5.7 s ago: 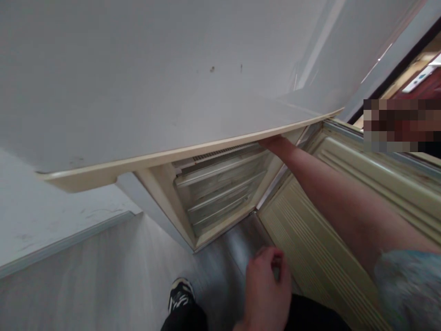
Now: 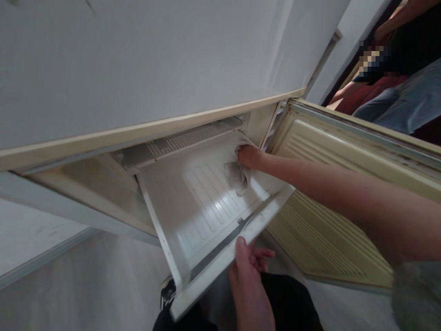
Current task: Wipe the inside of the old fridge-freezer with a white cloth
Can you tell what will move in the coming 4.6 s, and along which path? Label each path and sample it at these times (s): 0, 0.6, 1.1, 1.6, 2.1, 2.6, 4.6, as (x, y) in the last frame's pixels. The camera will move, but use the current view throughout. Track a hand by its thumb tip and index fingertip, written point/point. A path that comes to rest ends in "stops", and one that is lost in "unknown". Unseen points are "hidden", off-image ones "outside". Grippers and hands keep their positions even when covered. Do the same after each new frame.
white cloth: (236, 176) (188, 164) (160, 176) (187, 226) (184, 158) hidden (213, 160)
translucent white freezer drawer: (210, 207) (212, 207) (217, 209) (215, 198) (215, 203) (215, 203) (208, 204)
left hand: (238, 235)/(260, 241) (238, 233)/(257, 234) (237, 235)/(257, 239) (237, 234)/(255, 234) (238, 234)/(250, 231) (237, 233)/(254, 235) (238, 233)/(248, 233)
right hand: (241, 157)/(240, 161) (204, 151)/(201, 148) (180, 186)/(173, 182) (197, 213)/(190, 224) (196, 164)/(189, 166) unknown

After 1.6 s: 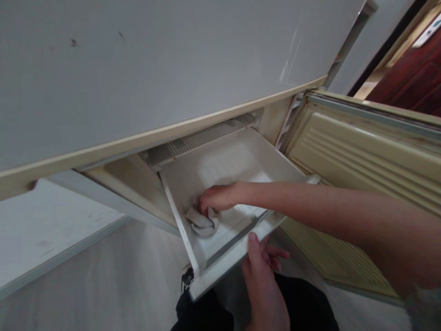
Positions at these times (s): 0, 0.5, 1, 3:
white cloth: (202, 220) (199, 157) hidden (226, 158)
right hand: (212, 209)/(205, 218) (209, 162)/(203, 164) unknown

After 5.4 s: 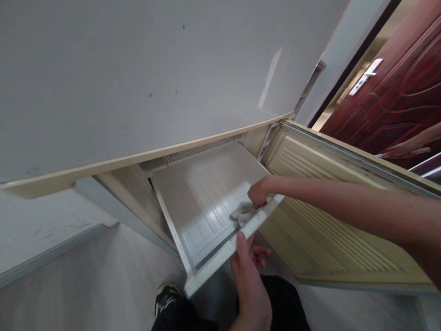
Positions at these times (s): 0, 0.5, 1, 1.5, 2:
white cloth: hidden (255, 183) (274, 215) (314, 281) (242, 277)
translucent white freezer drawer: (210, 202) (213, 202) (210, 209) (214, 193) (204, 190)
left hand: (238, 231)/(255, 232) (239, 231)/(254, 232) (237, 230)/(256, 233) (239, 230)/(251, 224) (223, 198)/(242, 198)

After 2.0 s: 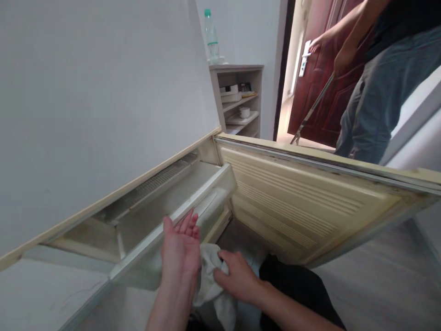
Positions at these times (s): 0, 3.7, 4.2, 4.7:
white cloth: (212, 283) hidden hidden (186, 273)
translucent white freezer drawer: (176, 216) (168, 200) stops
translucent white freezer drawer: (215, 226) (201, 242) (206, 234) (205, 235)
left hand: (169, 221)/(186, 215) (215, 246)/(225, 247) (212, 255)/(219, 246) (215, 250)/(218, 247)
right hand: (217, 273)/(217, 272) (187, 188)/(187, 188) unknown

